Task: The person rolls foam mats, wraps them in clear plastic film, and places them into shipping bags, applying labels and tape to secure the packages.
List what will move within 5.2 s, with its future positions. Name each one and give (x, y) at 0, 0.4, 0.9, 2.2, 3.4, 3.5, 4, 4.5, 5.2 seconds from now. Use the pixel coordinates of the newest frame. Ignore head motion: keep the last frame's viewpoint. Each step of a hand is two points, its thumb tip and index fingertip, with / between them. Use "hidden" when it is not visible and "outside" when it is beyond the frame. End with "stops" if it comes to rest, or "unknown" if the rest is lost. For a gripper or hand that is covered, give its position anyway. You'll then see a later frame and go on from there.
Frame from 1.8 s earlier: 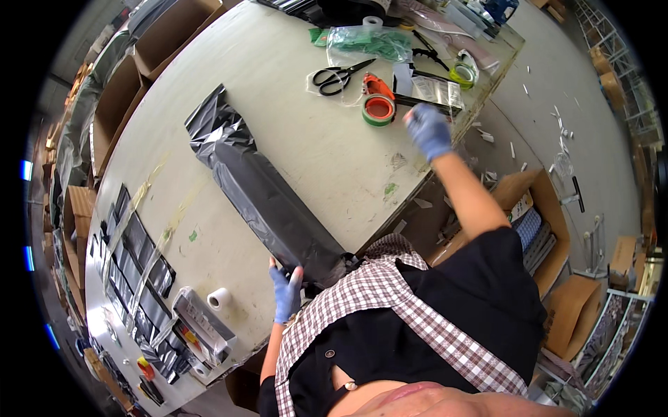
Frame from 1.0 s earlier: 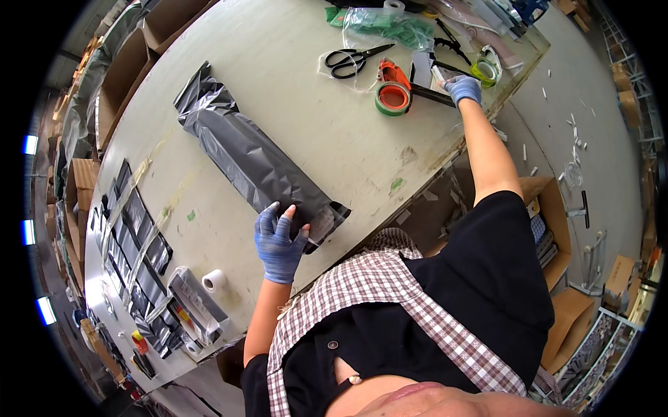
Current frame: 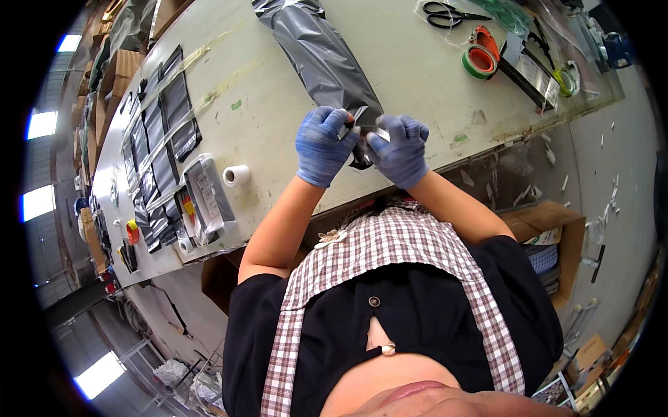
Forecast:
dark gray plastic shipping bag package: (322, 68) (325, 71) (328, 76) (314, 83) (309, 84) (309, 79) (293, 62) (313, 127) (313, 118)
left hand: (353, 127)/(348, 118) (350, 134)/(346, 128) (348, 160)/(342, 150) (325, 178)/(328, 177) (278, 112)/(279, 103) (285, 100)/(286, 96) (291, 108)/(293, 99) (290, 172)/(293, 165) (326, 150)/(292, 134)
right hand: (368, 142)/(374, 137) (367, 168)/(368, 139) (391, 189)/(384, 179) (389, 138)/(397, 114) (401, 87)/(394, 64) (355, 86)/(345, 72) (335, 83)/(327, 81) (368, 135)/(369, 131) (357, 128)/(362, 96)

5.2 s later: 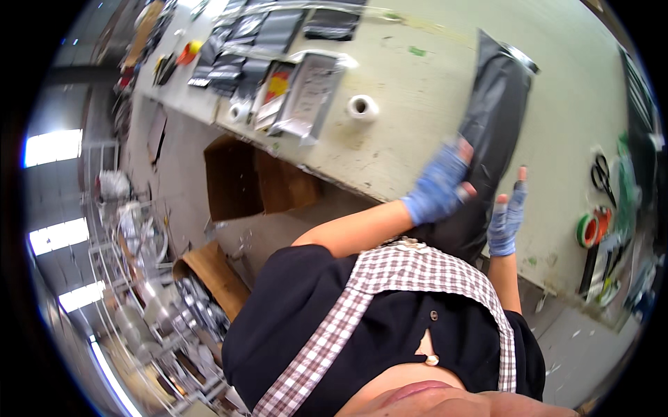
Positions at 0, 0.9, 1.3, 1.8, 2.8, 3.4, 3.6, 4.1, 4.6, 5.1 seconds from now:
white printed shipping label: (311, 96) (323, 85) (434, 130) (470, 151) (456, 158) (435, 157) (441, 163) (474, 134) (516, 117) (499, 111)
left hand: (468, 179)/(459, 139) (315, 110)/(311, 106) (405, 165)/(405, 151) (425, 189)/(424, 182) (425, 194)/(424, 187) (436, 189)/(434, 186) (412, 187)/(409, 184) (448, 172)/(440, 126) (304, 173)/(298, 167) (471, 144)/(472, 102)
right hand: (505, 193)/(525, 174) (508, 179)/(522, 158) (440, 155)/(439, 134) (472, 168)/(477, 148) (461, 171)/(485, 139) (447, 190)/(447, 185) (489, 174)/(482, 174) (520, 155)/(520, 151) (540, 147)/(539, 141) (476, 103)/(489, 77)

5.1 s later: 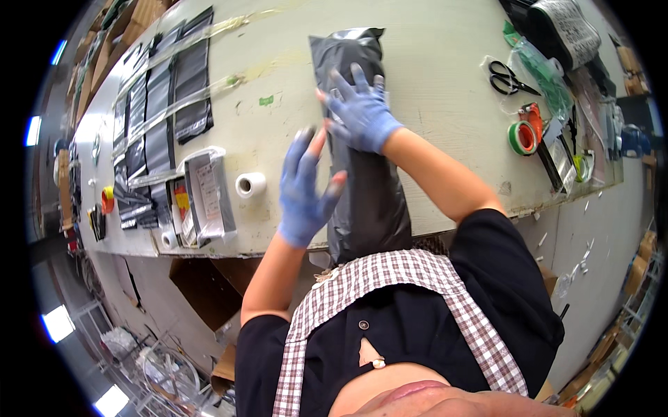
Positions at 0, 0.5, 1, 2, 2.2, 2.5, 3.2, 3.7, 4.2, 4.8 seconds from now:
dark gray plastic shipping bag package: (363, 156) (361, 149) (347, 188) (344, 217) (345, 197) (347, 204) (320, 221) (330, 210) (326, 214) (332, 200)
white printed shipping label: (357, 106) (357, 114) (356, 163) (356, 177) (356, 155) (358, 168) hidden hidden (361, 178) (357, 183)
orange tape dispenser with green tape: (526, 131) (526, 131) (509, 139) (389, 287) (411, 264) (404, 257) (300, 271) (361, 311) (395, 279) (459, 184)
left hand: (338, 166)/(314, 130) (371, 201)/(325, 161) (332, 276)/(310, 229) (300, 236)/(302, 238) (297, 211)/(294, 212) (340, 260)/(302, 225) (304, 290)/(263, 270) (296, 257)/(283, 242) (300, 264)/(299, 239) (337, 249)/(277, 210)
right hand: (332, 116)/(329, 83) (453, 165)/(464, 149) (513, 147)/(539, 135) (404, 284)/(403, 271) (423, 266)/(420, 248) (414, 262)/(413, 241) (322, 270)/(302, 241) (383, 317)/(368, 300) (403, 282)/(401, 262) (469, 175)/(468, 155)

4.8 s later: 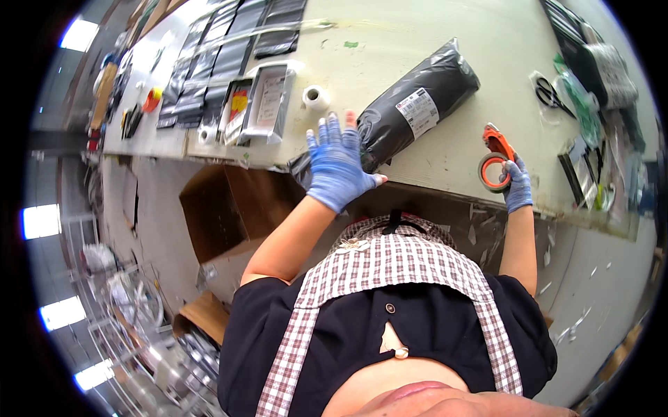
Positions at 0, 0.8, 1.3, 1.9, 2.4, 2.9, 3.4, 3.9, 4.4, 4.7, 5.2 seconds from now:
dark gray plastic shipping bag package: (391, 120) (309, 272) (238, 399) hidden hidden hidden hidden hidden hidden hidden hidden
white printed shipping label: (417, 112) (304, 271) (221, 406) hidden hidden hidden hidden hidden hidden hidden hidden
orange tape dispenser with green tape: (496, 162) (504, 135) stops
left hand: (377, 174)/(341, 111) (316, 331)/(304, 303) (262, 399)/(257, 395) (242, 305)/(233, 298) (329, 241)/(328, 225) (333, 210)/(339, 197) (366, 241)/(379, 234) (423, 311)/(434, 311) (444, 343)/(454, 334) (444, 353)/(457, 338) (464, 358)/(463, 347)
right hand: (505, 160)/(507, 146) (445, 127)/(461, 108) (286, 208)/(273, 185) (299, 270)/(293, 269) (334, 353)/(343, 319) (347, 400)/(363, 377) (421, 291)/(424, 291) (412, 340)/(414, 340) (421, 365)/(420, 369) (436, 353)/(429, 360) (441, 358)/(434, 361)

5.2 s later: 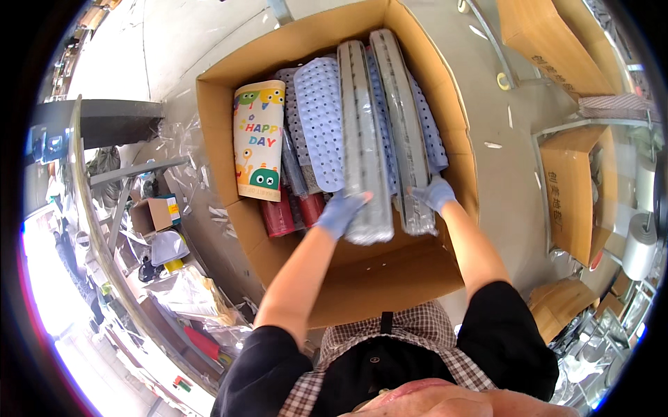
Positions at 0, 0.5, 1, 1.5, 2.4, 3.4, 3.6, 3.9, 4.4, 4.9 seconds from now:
orange tape dispenser with green tape: (182, 384) (182, 384) (182, 384) (182, 384) (178, 377) (143, 344) stops
long gray mat roll in clear film: (363, 144) (293, 280) (211, 390) outside (206, 397) (209, 395) (223, 398) (225, 403) (228, 386) (224, 383)
long gray mat roll in clear film: (403, 133) (410, 250) (245, 274) (159, 349) (123, 323) stops
left hand: (372, 196)/(367, 187) (261, 314)/(298, 280) outside/(227, 395) outside (227, 410)/(226, 416) (251, 416)/(246, 416) outside outside outside outside
right hand: (417, 193)/(436, 180) (421, 254)/(411, 244) (287, 346)/(275, 297) (166, 364)/(145, 344) (175, 362)/(164, 360) (184, 385)/(171, 380) (171, 381)/(162, 369) (174, 379)/(170, 370) (151, 331)/(155, 326) (148, 324)/(151, 321)

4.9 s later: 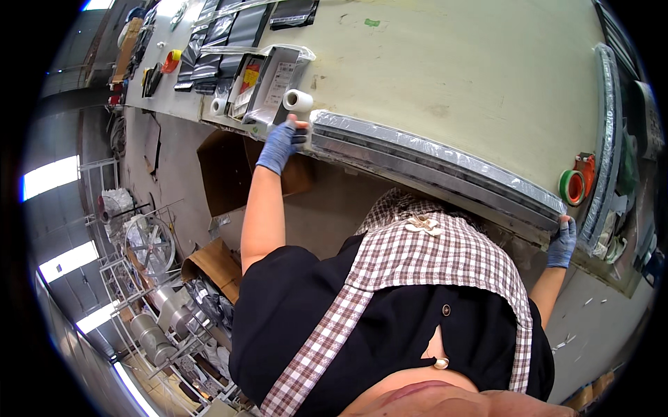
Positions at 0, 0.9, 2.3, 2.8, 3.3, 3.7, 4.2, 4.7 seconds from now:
long gray mat roll in clear film: (444, 167) (443, 156) (459, 186) (456, 181) (457, 178) (442, 176) (451, 177) (464, 166)
left hand: (290, 116)/(299, 125) (304, 113)/(311, 117) (291, 132)/(306, 132) (293, 112)/(299, 120) (280, 128)/(293, 121) (275, 126)/(276, 125) (449, 173)/(455, 167) (558, 217)/(560, 210)
right hand: (566, 216)/(561, 216) (564, 211)/(562, 212) (568, 223)/(561, 218) (560, 217)/(556, 219) (559, 224)/(555, 221) (567, 220)/(565, 219) (570, 214)/(573, 220) (581, 217)/(577, 214)

